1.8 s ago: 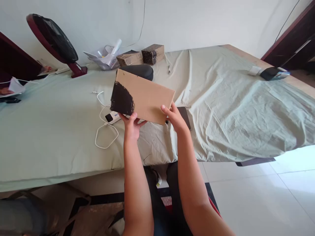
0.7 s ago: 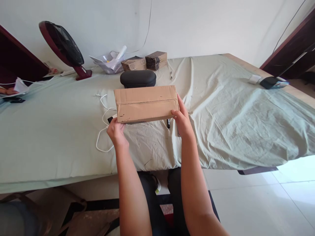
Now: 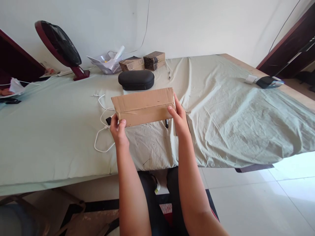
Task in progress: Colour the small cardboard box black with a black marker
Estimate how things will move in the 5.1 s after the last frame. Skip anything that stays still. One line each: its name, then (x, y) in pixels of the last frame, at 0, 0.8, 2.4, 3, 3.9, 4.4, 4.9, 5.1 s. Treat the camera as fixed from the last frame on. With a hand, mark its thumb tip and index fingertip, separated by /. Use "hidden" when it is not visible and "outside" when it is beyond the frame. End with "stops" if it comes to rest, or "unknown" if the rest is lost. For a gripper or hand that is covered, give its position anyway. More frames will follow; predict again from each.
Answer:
cardboard box with blackened corner: (144, 107) (144, 107) (145, 101) (145, 112) (137, 118) stops
black marker: (167, 123) (167, 123) (167, 123) (167, 123) (167, 123) (163, 115) (161, 105) (161, 112)
black marker cap: hidden hidden hidden hidden (165, 111) (161, 108) (165, 95) (163, 97)
left hand: (124, 121)/(121, 114) (118, 118)/(119, 110) (118, 114)/(125, 112) (119, 118)/(118, 113) (134, 121)/(105, 107) (134, 121)/(107, 107) stops
right hand: (168, 106)/(169, 91) (171, 105)/(170, 95) (160, 112)/(166, 85) (172, 105)/(169, 101) (165, 127)/(162, 123) (168, 118)/(168, 121) (162, 107)/(163, 102) (166, 104)/(165, 106)

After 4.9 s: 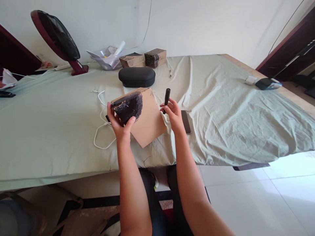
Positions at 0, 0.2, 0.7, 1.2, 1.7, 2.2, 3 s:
black marker: (166, 102) (166, 108) (166, 115) (168, 119) (168, 119) (170, 120) (170, 127)
black marker cap: (168, 92) (165, 95) (166, 102) (169, 106) (167, 106) (171, 109) (167, 119)
right hand: (164, 104)/(165, 100) (168, 101)/(167, 104) (165, 105)/(162, 108) (167, 106)/(168, 111) (165, 106)/(167, 112) (164, 115)/(167, 113) (166, 122)/(171, 112)

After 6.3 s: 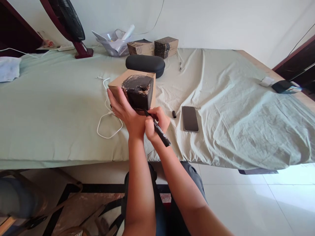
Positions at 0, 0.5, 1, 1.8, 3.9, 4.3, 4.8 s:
cardboard box with blackened corner: (135, 92) (144, 87) (155, 97) (156, 99) (142, 94) (144, 92) (144, 92)
black marker: (159, 130) (152, 122) (196, 109) (199, 112) (207, 102) (179, 126) (176, 120)
left hand: (148, 102)/(116, 85) (141, 99)/(126, 86) (160, 116)/(140, 83) (160, 122)/(130, 86) (151, 113)/(121, 89) (149, 110)/(123, 89) (149, 111)/(124, 88)
right hand: (148, 117)/(148, 117) (144, 108)/(147, 108) (173, 95)/(176, 101) (187, 100)/(190, 105) (197, 94)/(201, 85) (177, 121)/(176, 117) (176, 122)/(178, 118)

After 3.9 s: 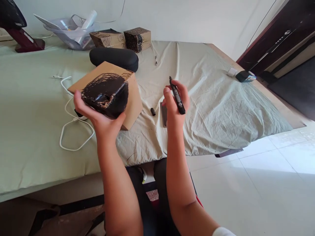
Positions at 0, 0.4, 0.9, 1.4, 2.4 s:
black marker: (177, 96) (157, 124) (155, 117) (150, 111) (149, 104)
black marker cap: (153, 111) (153, 111) (153, 111) (151, 105) (150, 95)
right hand: (166, 89)/(169, 79) (155, 118)/(154, 115) (155, 120)/(156, 115) (148, 116)/(148, 111) (149, 110)/(152, 105)

